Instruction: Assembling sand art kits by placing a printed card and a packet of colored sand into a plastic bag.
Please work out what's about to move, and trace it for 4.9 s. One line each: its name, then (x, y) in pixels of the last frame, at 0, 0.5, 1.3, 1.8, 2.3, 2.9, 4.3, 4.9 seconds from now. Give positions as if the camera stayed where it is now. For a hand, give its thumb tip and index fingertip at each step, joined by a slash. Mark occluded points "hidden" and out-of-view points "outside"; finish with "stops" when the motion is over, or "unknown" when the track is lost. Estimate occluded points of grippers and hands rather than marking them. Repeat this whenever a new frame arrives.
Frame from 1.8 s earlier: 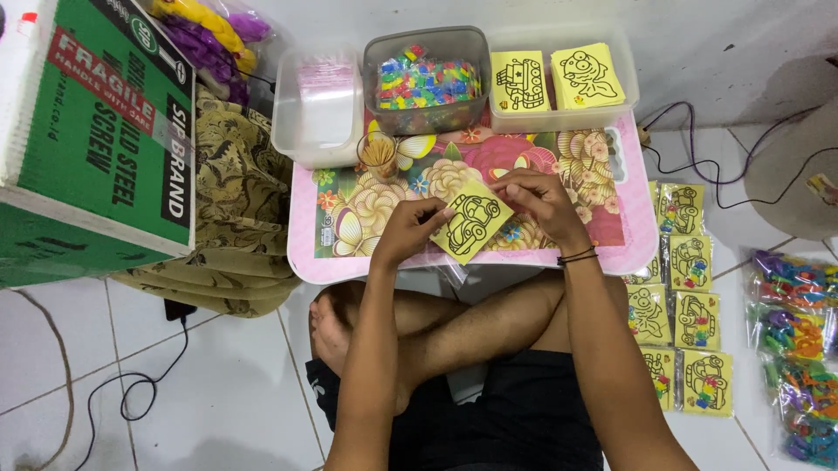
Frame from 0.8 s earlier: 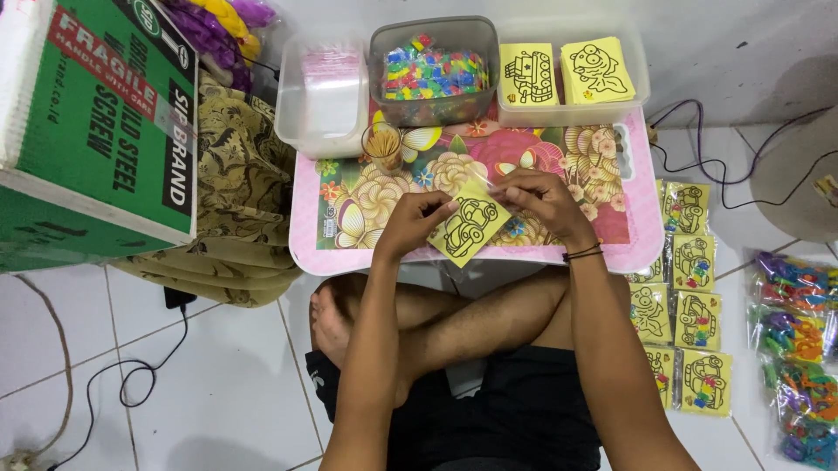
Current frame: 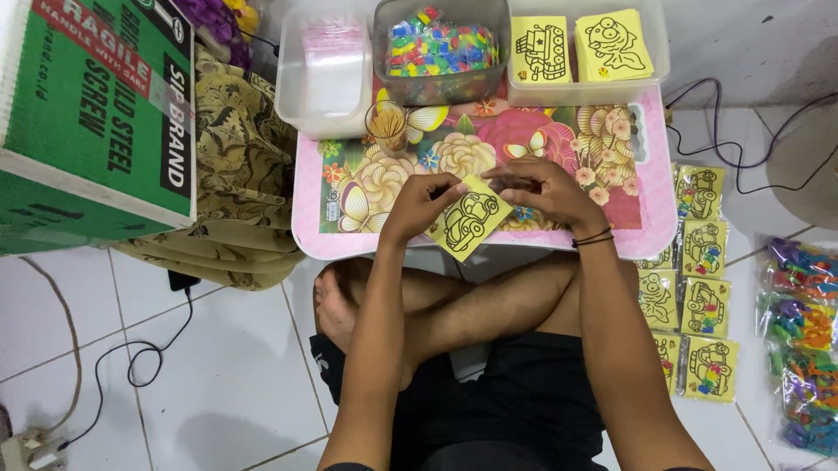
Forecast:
yellow card with car drawing: (469, 218) (467, 223) (494, 166) (485, 161) (476, 165) stops
clear plastic bag: (466, 226) (465, 230) (517, 153) (507, 153) (499, 159) (498, 161) (498, 165) (500, 168)
left hand: (464, 188)/(464, 199) (466, 189)/(462, 204) (460, 179)/(462, 182) (455, 179)/(459, 170) (444, 176)/(450, 166) (442, 176)/(448, 159) (445, 177)/(450, 158) (447, 179)/(455, 163)
right hand: (499, 201)/(488, 180) (493, 209)/(482, 180) (523, 158)/(532, 134) (521, 160)/(530, 136) (546, 146)/(541, 149) (520, 169)/(518, 157) (541, 146)/(523, 152) (517, 170)/(521, 133)

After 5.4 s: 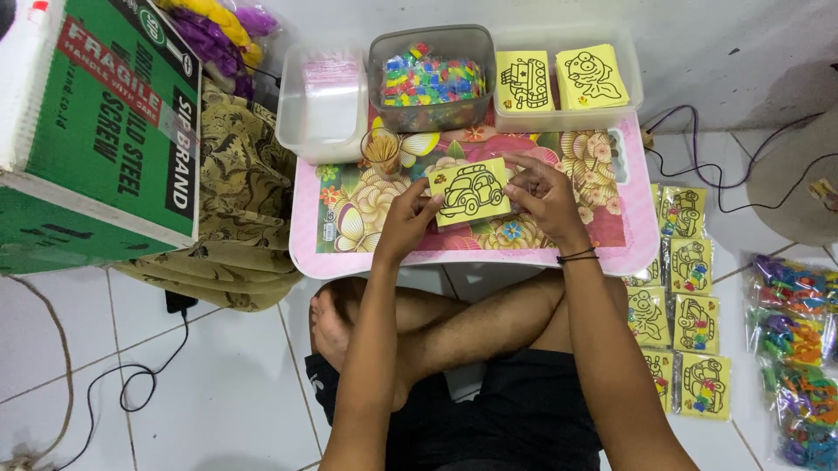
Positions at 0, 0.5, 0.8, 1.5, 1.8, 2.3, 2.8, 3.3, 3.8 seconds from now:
right hand: (505, 190)/(507, 158) (507, 184)/(507, 173) (502, 192)/(507, 196) (504, 187)/(512, 195) (507, 179)/(509, 179) (509, 182)/(502, 185) (531, 163)/(520, 176) (562, 158)/(548, 159) (477, 109)/(466, 101)

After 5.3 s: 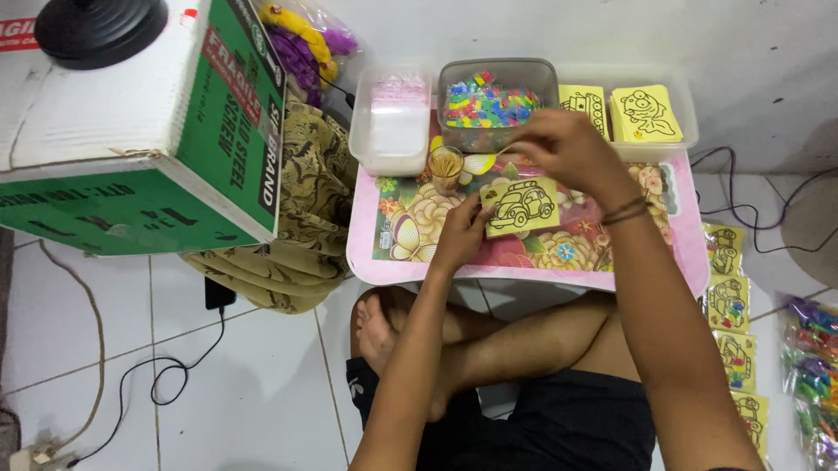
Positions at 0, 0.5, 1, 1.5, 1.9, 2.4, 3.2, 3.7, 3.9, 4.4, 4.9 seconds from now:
wooden toothpick: (503, 152) (616, 184) (568, 201) (533, 207) (532, 214) (519, 222) (513, 229) hidden hidden hidden hidden
right hand: (514, 145)/(509, 140) (633, 189)/(637, 183) (558, 207)/(561, 198) (544, 214)/(540, 209) (550, 217)/(546, 213) (538, 229)/(532, 221) (531, 239)/(526, 230) (619, 173)/(571, 197) (592, 197)/(561, 209) (582, 199)/(577, 218) (603, 182)/(581, 198)

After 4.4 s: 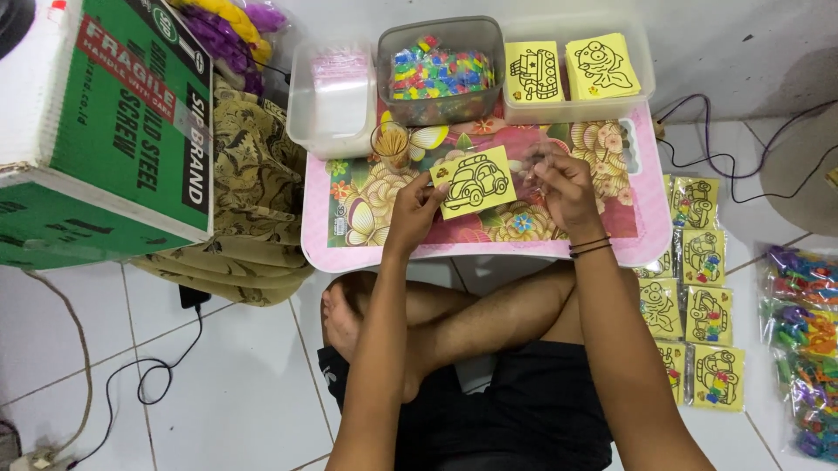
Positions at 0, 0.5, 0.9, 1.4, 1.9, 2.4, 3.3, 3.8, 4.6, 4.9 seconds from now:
multicolored sand packet: hidden hidden hidden hidden hidden hidden hidden (553, 129) (512, 171) (485, 177)
left hand: (442, 188)/(446, 177) (441, 185)/(446, 170) (441, 184)/(446, 167) (439, 185)/(444, 169) (446, 186)/(449, 187) (444, 185)/(442, 194) (441, 183)/(444, 182) (439, 182)/(443, 165) stops
right hand: (536, 165)/(534, 185) (557, 144)/(537, 164) (581, 136)/(557, 152) (540, 50)/(549, 40) (435, 97)/(421, 104) (442, 97)/(425, 81) (443, 60)/(440, 52) (563, 127)/(574, 105) (522, 170)/(533, 150) (506, 176)/(520, 152)

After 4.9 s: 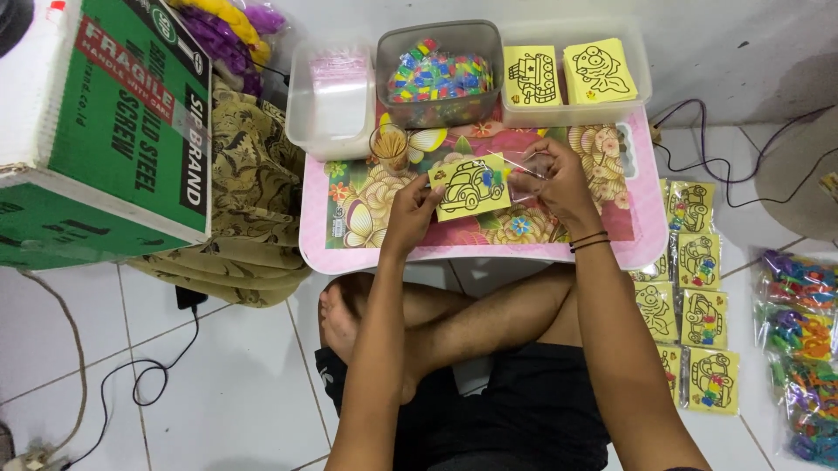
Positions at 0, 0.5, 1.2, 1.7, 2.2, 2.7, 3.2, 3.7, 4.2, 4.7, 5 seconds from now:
yellow card with car drawing: (470, 186) (471, 185) (472, 195) (473, 193) (474, 199) (473, 201) (475, 205) (458, 176) (461, 177) (459, 174) (494, 162)
clear plastic bag: (491, 182) (491, 178) (489, 194) (495, 190) (493, 197) (492, 200) (494, 202) (479, 168) (481, 169) (481, 168) (508, 154)
multicolored sand packet: (486, 179) (484, 178) (470, 186) (466, 188) (461, 192) (460, 192) (457, 192) (438, 171) (441, 171) (442, 171) (479, 171)
left hand: (439, 189)/(444, 174) (441, 190)/(447, 176) (445, 192)/(454, 188) (444, 193)/(451, 184) (450, 196)/(451, 192) (452, 196)/(454, 196) (452, 198)/(454, 198) (431, 176)/(435, 166) (435, 180)/(436, 171) (436, 179)/(437, 170) (449, 186)/(459, 195)
right hand: (507, 178)/(521, 155) (497, 173)/(523, 144) (471, 189)/(482, 174) (494, 168)/(487, 163) (481, 193)/(493, 179) (482, 193)/(487, 182) (481, 193)/(496, 189) (521, 171)/(513, 179) (541, 170)/(507, 157) (496, 182)/(517, 151) (532, 145)/(569, 124)

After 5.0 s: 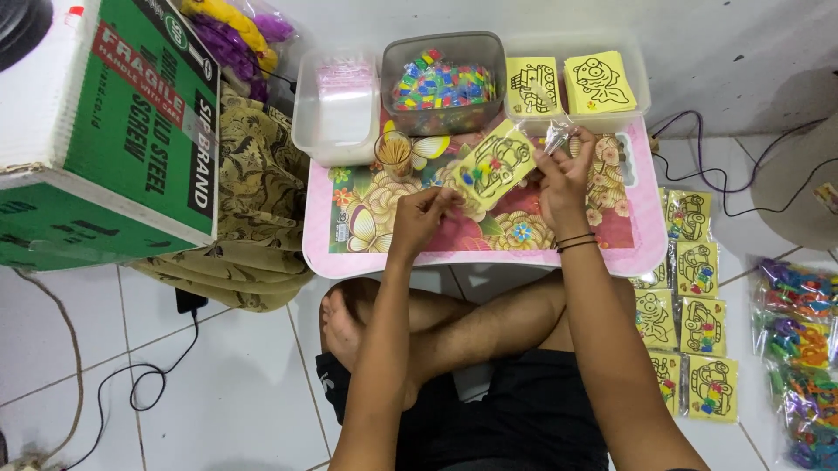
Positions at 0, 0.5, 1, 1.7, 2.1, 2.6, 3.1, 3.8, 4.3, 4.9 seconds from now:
yellow card with car drawing: (495, 165) (493, 210) (484, 207) (480, 210) (485, 211) (480, 208) (483, 202) (481, 202) (480, 196) (486, 212)
clear plastic bag: (509, 157) (490, 196) (484, 193) (482, 196) (485, 198) (480, 196) (482, 193) (478, 197) (477, 193) (483, 209)
multicolored sand packet: (481, 174) (489, 224) (476, 222) (472, 225) (477, 226) (473, 224) (475, 217) (473, 218) (476, 211) (484, 229)
left hand: (451, 188)/(460, 197) (455, 197)/(448, 171) (454, 197)/(450, 176) (455, 201)/(455, 173) (456, 200)/(459, 172) (454, 195)/(454, 168) (446, 189)/(442, 166) (452, 196)/(438, 160) (445, 188)/(435, 159) (451, 192)/(448, 204)
right hand: (533, 149)/(569, 128) (506, 172)/(511, 148) (503, 177)/(504, 158) (499, 178)/(500, 162) (499, 179)/(500, 163) (495, 180)/(497, 163) (500, 172)/(504, 166) (501, 167)/(507, 185) (500, 171)/(506, 178) (495, 183)/(497, 187)

